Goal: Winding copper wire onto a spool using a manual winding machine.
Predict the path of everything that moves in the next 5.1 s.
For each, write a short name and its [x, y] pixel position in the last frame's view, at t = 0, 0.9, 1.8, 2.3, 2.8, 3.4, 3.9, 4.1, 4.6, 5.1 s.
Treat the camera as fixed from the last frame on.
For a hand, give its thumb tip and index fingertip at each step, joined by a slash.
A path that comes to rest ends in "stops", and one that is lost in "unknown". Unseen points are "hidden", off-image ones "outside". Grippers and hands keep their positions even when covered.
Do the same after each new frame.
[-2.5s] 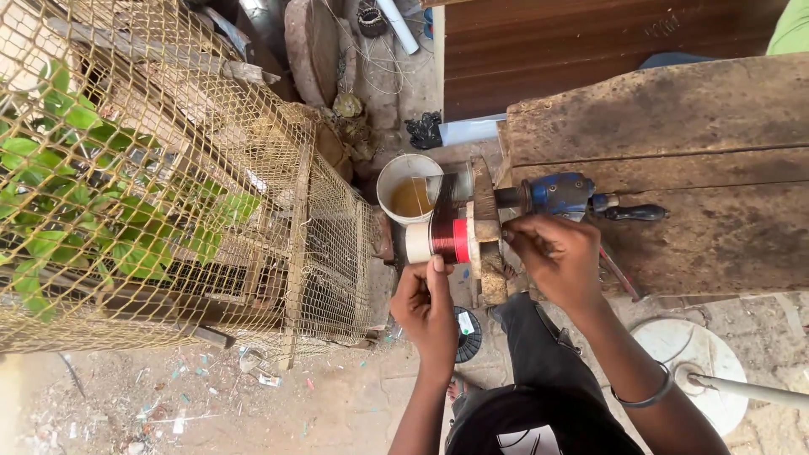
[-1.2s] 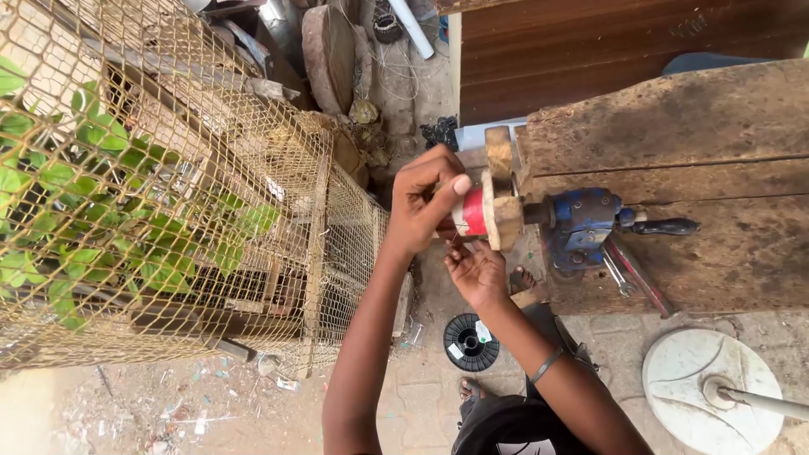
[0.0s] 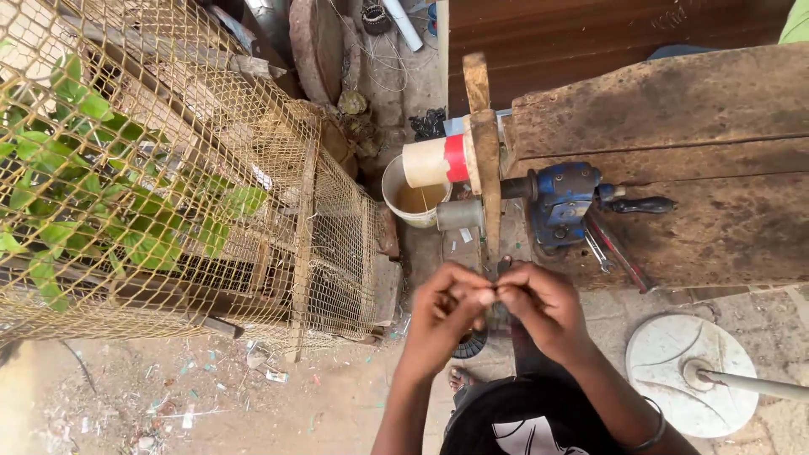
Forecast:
copper wire coil: [501, 310] [517, 328] [510, 326] [526, 333] [561, 303] [728, 231] stops
wooden winding arm with two spools: [485, 171] [485, 171] [485, 171] [485, 171] [485, 171] [473, 184] [504, 214] [495, 197] [494, 189] [492, 203]
blue crank handle with black grip: [635, 205] [635, 205] [635, 205] [635, 205] [635, 205] [635, 205] [601, 222] [600, 230] [615, 256] [632, 229]
left hand: [493, 299]/[489, 291] [489, 296]/[484, 298] [495, 306]/[494, 302] [496, 305]/[505, 307] [439, 251]/[449, 225] [443, 194]/[404, 162] [476, 321]/[493, 340] stops
right hand: [502, 291]/[500, 289] [505, 280]/[506, 282] [524, 293]/[521, 277] [528, 303]/[517, 312] [683, 336]/[647, 327] [643, 251]/[659, 228] [601, 236]/[611, 223] [604, 253]/[616, 239] [651, 278]/[645, 259] [674, 196]/[678, 192]

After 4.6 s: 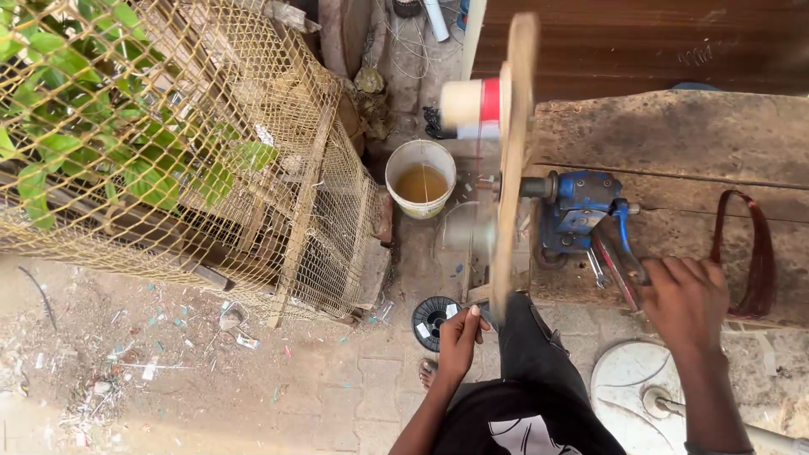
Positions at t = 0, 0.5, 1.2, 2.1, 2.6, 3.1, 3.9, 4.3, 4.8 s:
wooden winding arm with two spools: [511, 179] [508, 192] [533, 168] [533, 181] [516, 199] [513, 192] [519, 201] [526, 208] [518, 171]
blue crank handle with black grip: [631, 253] [657, 226] [640, 158] [618, 217] [638, 235] [654, 171] [624, 206] [618, 229] [653, 212]
copper wire coil: hidden hidden [477, 208] [476, 205] [475, 211] [475, 184] [477, 190] [475, 191] [471, 180]
left hand: [475, 308]/[486, 330] [475, 308]/[483, 331] [475, 305]/[481, 332] [476, 301]/[482, 327] [477, 303]/[483, 329] [475, 305]/[481, 331] [476, 305]/[482, 333] [477, 308]/[481, 336] [472, 313]/[469, 342]
right hand: [649, 286]/[648, 266] [689, 208]/[694, 204] [672, 124]/[670, 125] [625, 249]/[627, 234] [668, 250]/[674, 234] [696, 142]/[697, 126] [626, 215]/[626, 187] [639, 266]/[634, 245] [689, 205]/[690, 188]

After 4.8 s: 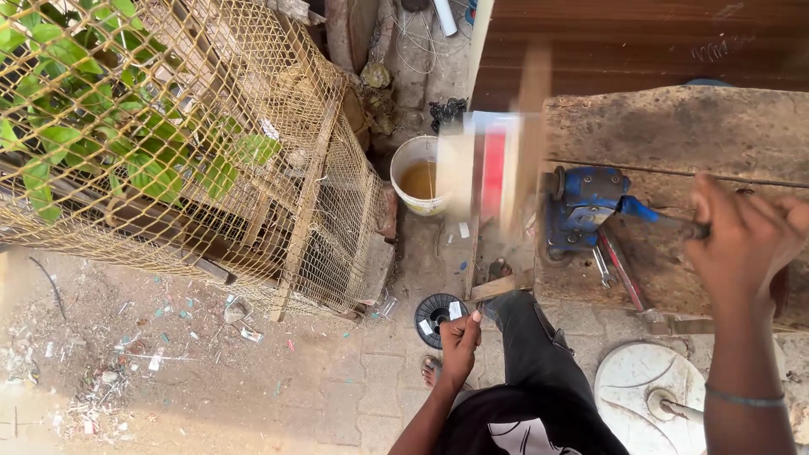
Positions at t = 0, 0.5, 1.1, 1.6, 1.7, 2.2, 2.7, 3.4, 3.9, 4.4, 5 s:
wooden winding arm with two spools: [526, 171] [538, 162] [522, 172] [511, 179] [511, 178] [512, 185] [518, 197] [523, 161] [514, 173] [519, 177] [517, 181]
blue crank handle with black grip: [665, 219] [651, 166] [629, 211] [634, 246] [643, 246] [661, 178] [633, 175] [627, 234] [663, 215] [647, 169] [627, 212]
copper wire coil: [478, 179] [480, 187] [479, 186] [475, 172] [474, 190] [476, 172] [476, 202] [476, 184] [476, 169] [479, 192] [477, 193]
right hand: [701, 209]/[703, 192] [688, 132]/[679, 121] [615, 229]/[628, 211] [654, 278]/[654, 251] [669, 261]/[667, 249] [714, 151]/[702, 138] [651, 163]/[644, 132] [646, 278]/[637, 249] [699, 212]/[707, 184] [677, 130]/[681, 117] [615, 224]/[630, 212]

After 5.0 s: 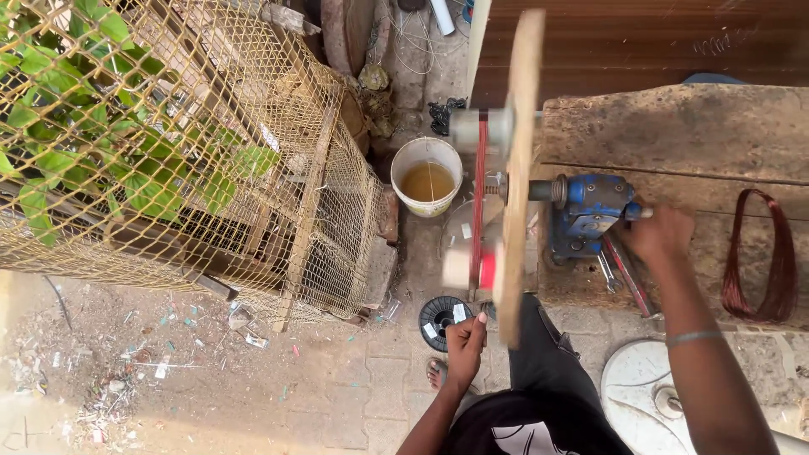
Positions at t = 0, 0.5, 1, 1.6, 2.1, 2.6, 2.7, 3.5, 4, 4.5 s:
wooden winding arm with two spools: [518, 183] [515, 193] [514, 189] [529, 166] [513, 183] [515, 178] [512, 180] [517, 173] [517, 174] [510, 180]
blue crank handle with black grip: [632, 212] [639, 248] [670, 198] [640, 174] [628, 220] [645, 244] [653, 241] [641, 166] [631, 210] [636, 247]
copper wire coil: [478, 197] [475, 185] [474, 201] [481, 193] [475, 179] [475, 195] [475, 176] [478, 178] [477, 194] [472, 177]
right hand: [620, 224]/[634, 212] [667, 271]/[659, 256] [716, 180]/[709, 164] [661, 167]/[653, 137] [631, 245]/[639, 237] [674, 263]/[675, 252] [690, 246]/[686, 237] [664, 133]/[659, 124] [620, 227]/[631, 208] [658, 284]/[659, 258]

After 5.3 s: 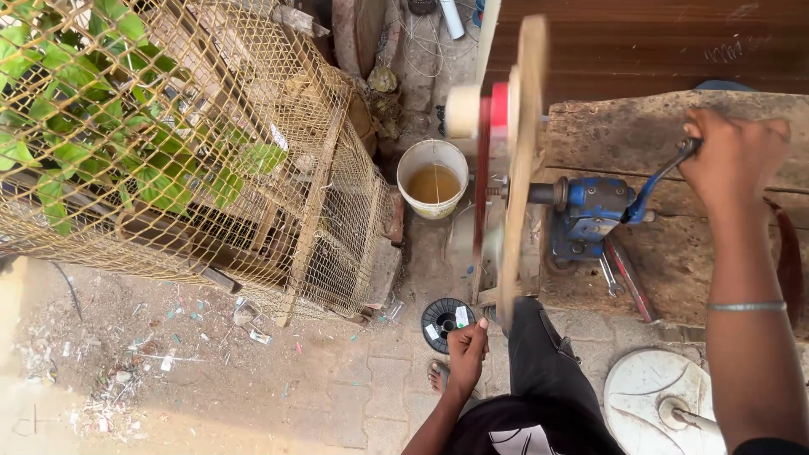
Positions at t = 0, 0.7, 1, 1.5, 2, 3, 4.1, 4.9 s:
wooden winding arm with two spools: [521, 179] [525, 173] [515, 181] [513, 181] [520, 179] [521, 175] [519, 199] [532, 170]
blue crank handle with black grip: [657, 174] [632, 217] [627, 242] [659, 238] [656, 178] [627, 241] [655, 179] [634, 227]
copper wire coil: [482, 181] [480, 196] [477, 180] [474, 196] [480, 182] stops
right hand: [706, 140]/[696, 126] [618, 234]/[631, 218] [639, 282]/[642, 261] [694, 233]/[695, 225] [705, 141]/[692, 127] [637, 283]/[641, 259] [686, 136]/[690, 129] [624, 242]/[648, 240]

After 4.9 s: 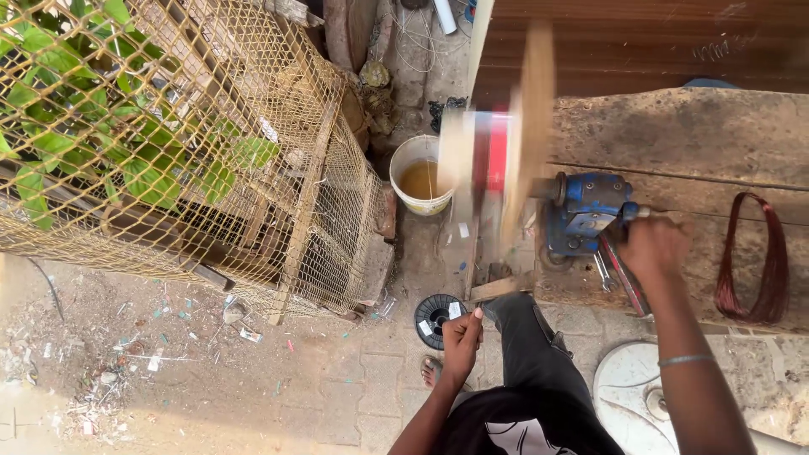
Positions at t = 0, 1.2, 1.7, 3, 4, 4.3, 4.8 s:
wooden winding arm with two spools: [528, 164] [519, 176] [531, 183] [525, 166] [526, 167] [528, 167] [514, 190]
blue crank handle with black grip: [628, 221] [663, 175] [633, 184] [661, 223] [630, 204] [626, 219] [636, 246]
copper wire coil: [480, 177] [479, 192] [481, 196] [476, 180] [479, 192] [478, 175] [476, 174]
right hand: [619, 235]/[642, 234] [698, 141]/[699, 143] [633, 161]/[640, 152] [707, 210]/[705, 205] [641, 187]/[639, 166] [615, 238]/[636, 241] [659, 274]/[658, 260]

